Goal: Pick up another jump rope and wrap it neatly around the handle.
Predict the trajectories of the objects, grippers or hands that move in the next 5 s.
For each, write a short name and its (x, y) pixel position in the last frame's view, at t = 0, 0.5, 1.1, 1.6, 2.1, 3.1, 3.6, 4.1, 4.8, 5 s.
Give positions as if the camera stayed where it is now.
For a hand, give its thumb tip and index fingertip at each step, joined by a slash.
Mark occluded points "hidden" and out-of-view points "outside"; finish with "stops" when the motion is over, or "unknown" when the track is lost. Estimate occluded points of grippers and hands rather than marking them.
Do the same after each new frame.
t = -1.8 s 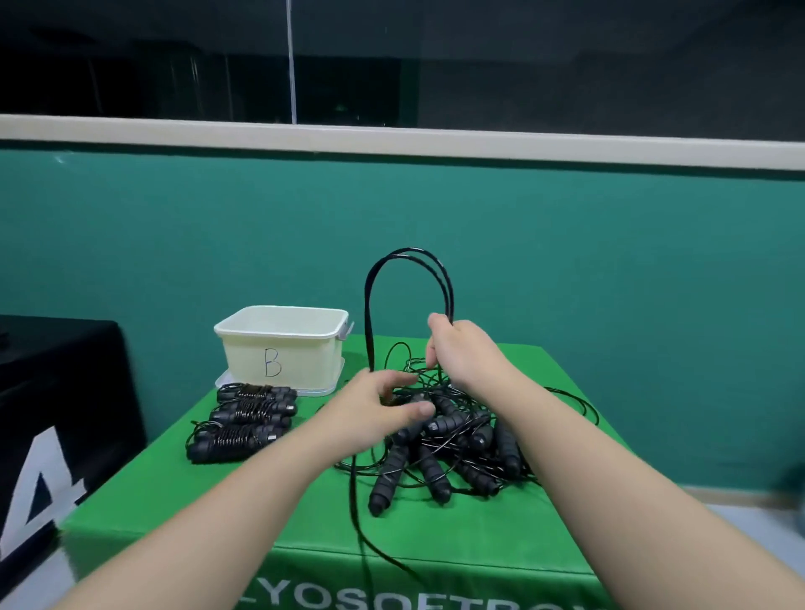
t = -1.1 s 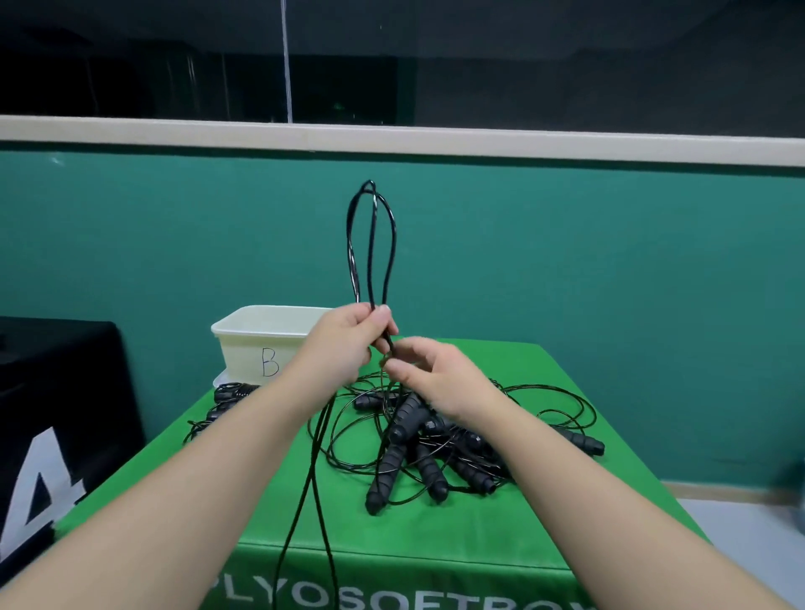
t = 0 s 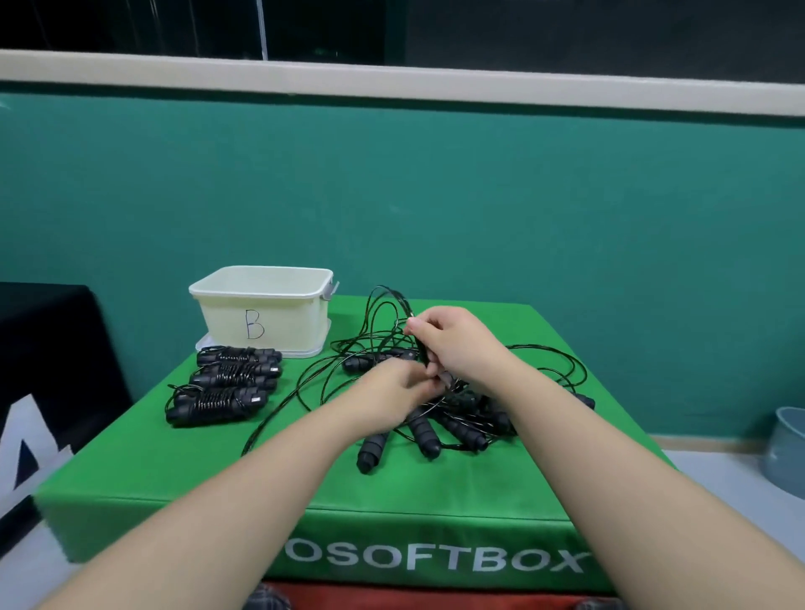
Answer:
black jump rope with foam handles: (423, 365) (409, 371) (399, 438) (431, 462) (400, 470) (392, 443) (416, 433) (391, 447) (445, 441) (463, 415)
left hand: (443, 385)/(437, 396) (381, 253)/(391, 268) (438, 386)/(445, 365) (374, 319)/(387, 342) (346, 311)/(367, 334) (397, 407)/(385, 399) (374, 413)/(369, 457) (357, 398)/(346, 428) (344, 422)/(327, 447) (354, 426)/(363, 409)
right hand: (407, 318)/(406, 337) (427, 350)/(421, 352) (411, 272)/(435, 315) (405, 362)/(404, 344) (368, 496)/(398, 400) (392, 490)/(416, 399) (457, 470)/(454, 436) (424, 485)/(424, 428) (459, 480)/(464, 452) (446, 456)/(460, 446)

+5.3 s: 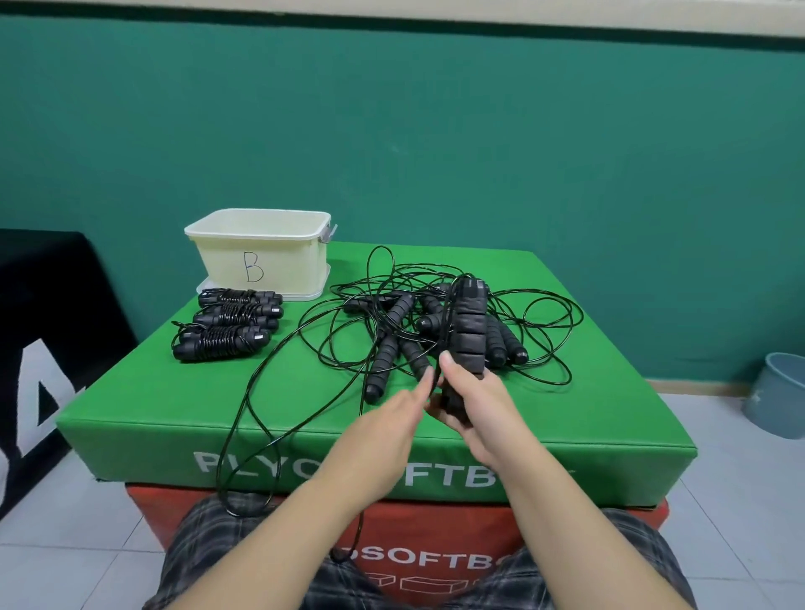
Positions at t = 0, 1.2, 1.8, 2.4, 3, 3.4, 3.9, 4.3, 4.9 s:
black jump rope with foam handles: (467, 346) (418, 381) (381, 423) (404, 364) (424, 335) (430, 339) (418, 350) (396, 370) (405, 353)
left hand: (409, 416)/(429, 356) (312, 334)/(287, 358) (374, 326)/(359, 352) (417, 391)/(401, 413) (374, 396)/(384, 412) (393, 391)/(403, 402) (391, 382)/(409, 393) (385, 391)/(398, 400) (394, 387)/(407, 380)
right hand: (435, 357)/(434, 366) (436, 411)/(434, 371) (420, 453)/(416, 405) (432, 382)/(444, 358) (423, 380)/(428, 373) (422, 382)/(428, 371) (407, 372)/(411, 380) (407, 384)/(412, 357) (404, 390)/(424, 351)

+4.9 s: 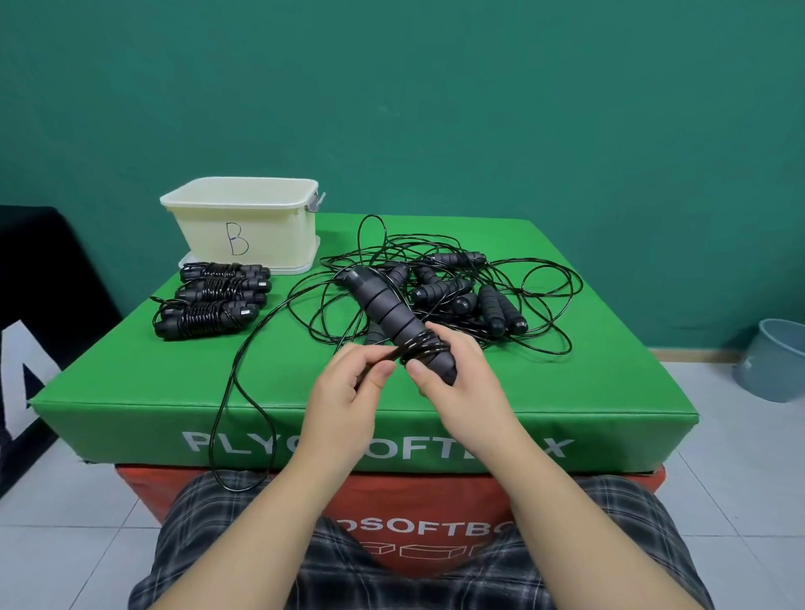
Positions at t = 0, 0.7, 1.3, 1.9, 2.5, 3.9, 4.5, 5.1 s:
black jump rope with foam handles: (400, 323) (381, 333) (396, 320) (385, 325) (372, 322) (380, 332) (381, 331) (393, 322)
left hand: (389, 360)/(403, 352) (386, 351)/(368, 390) (386, 349)/(396, 367) (380, 342)/(386, 369) (369, 344)/(354, 371) (368, 331)/(370, 367) (381, 344)/(367, 371) (366, 341)/(367, 345)
right hand: (400, 362)/(420, 321) (418, 350)/(405, 319) (405, 357)/(431, 308) (418, 342)/(396, 346) (403, 350)/(398, 316) (396, 355)/(396, 362) (379, 388)/(412, 303) (405, 346)/(406, 325)

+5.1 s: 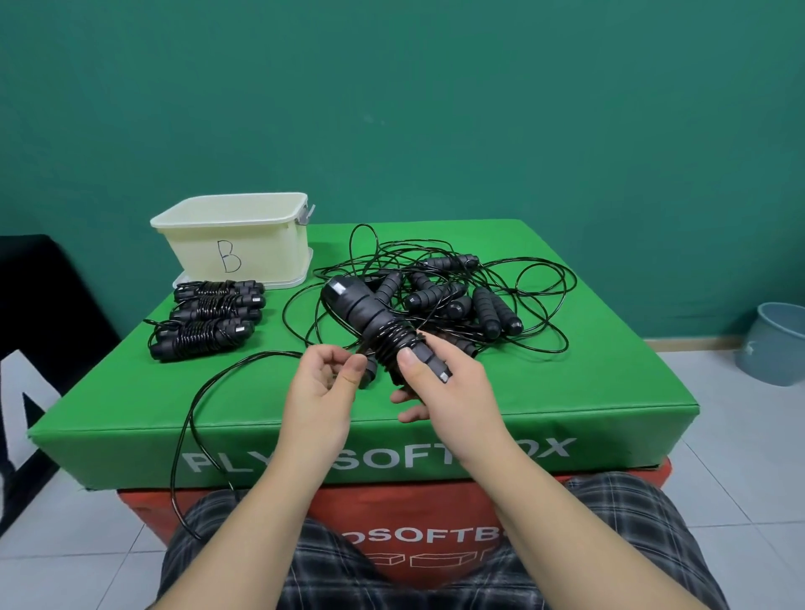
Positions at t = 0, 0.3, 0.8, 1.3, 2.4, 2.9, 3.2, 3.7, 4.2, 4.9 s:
black jump rope with foam handles: (384, 332) (377, 342) (370, 344) (392, 338) (380, 337) (366, 351) (372, 346) (372, 343) (383, 345) (395, 320)
left hand: (358, 352)/(359, 356) (360, 354)/(375, 371) (370, 352)/(347, 385) (369, 361)/(377, 366) (369, 366)/(379, 358) (350, 368)/(349, 382) (355, 363)/(363, 351) (369, 347)/(346, 392) (364, 356)/(360, 387) (371, 363)/(342, 365)
right hand: (397, 355)/(397, 334) (408, 348)/(395, 339) (360, 415)/(378, 315) (374, 396)/(407, 326) (390, 364)/(400, 325) (390, 364)/(393, 340) (402, 352)/(387, 346) (367, 380)/(381, 317) (377, 385)/(390, 313) (386, 355)/(385, 298)

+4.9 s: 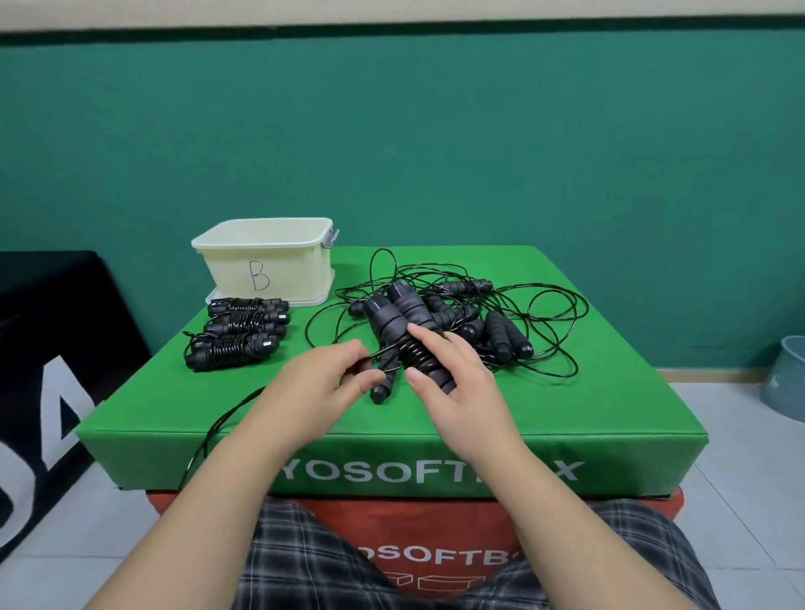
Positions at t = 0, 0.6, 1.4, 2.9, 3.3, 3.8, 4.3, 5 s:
black jump rope with foam handles: (413, 340) (416, 319) (402, 352) (407, 374) (386, 370) (405, 364) (399, 370) (402, 364)
left hand: (390, 377)/(363, 379) (357, 349)/(387, 315) (382, 351)/(395, 365) (381, 365)/(396, 396) (383, 364)/(354, 415) (386, 367)/(386, 376) (381, 366)/(384, 379) (394, 366)/(382, 390)
right hand: (403, 371)/(404, 319) (410, 355)/(409, 307) (415, 361)/(408, 342) (393, 386)/(428, 356) (374, 415)/(402, 346) (399, 381)/(416, 345) (417, 371)/(409, 356) (388, 412)/(421, 330)

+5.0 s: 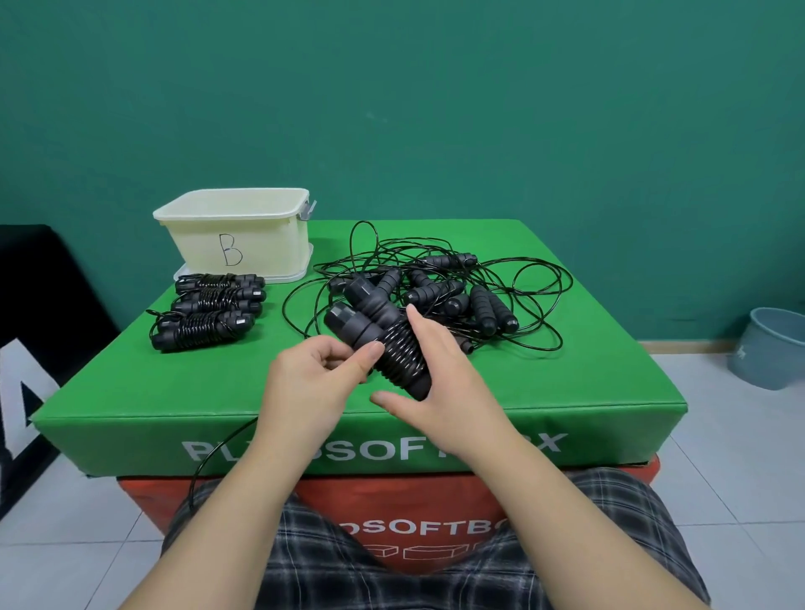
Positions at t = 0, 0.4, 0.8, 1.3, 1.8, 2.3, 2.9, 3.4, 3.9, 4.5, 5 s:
black jump rope with foam handles: (384, 340) (404, 324) (390, 344) (392, 346) (384, 344) (391, 335) (382, 336) (380, 346) (375, 346) (399, 335) (383, 357)
left hand: (376, 342)/(363, 368) (365, 343)/(382, 328) (362, 350)/(371, 346) (363, 344)/(373, 360) (362, 350)/(358, 356) (362, 346)/(371, 350) (359, 335)/(359, 340) (346, 334)/(358, 366) (339, 334)/(346, 363) (358, 340)/(371, 336) (341, 329)/(352, 373)
right hand: (370, 391)/(404, 304) (391, 356)/(409, 290) (389, 363)/(398, 301) (399, 353)/(397, 325) (416, 338)/(402, 315) (389, 373)/(410, 304) (396, 365)/(402, 313) (394, 362)/(394, 330) (402, 347)/(383, 315) (384, 364)/(402, 319) (387, 363)/(376, 363)

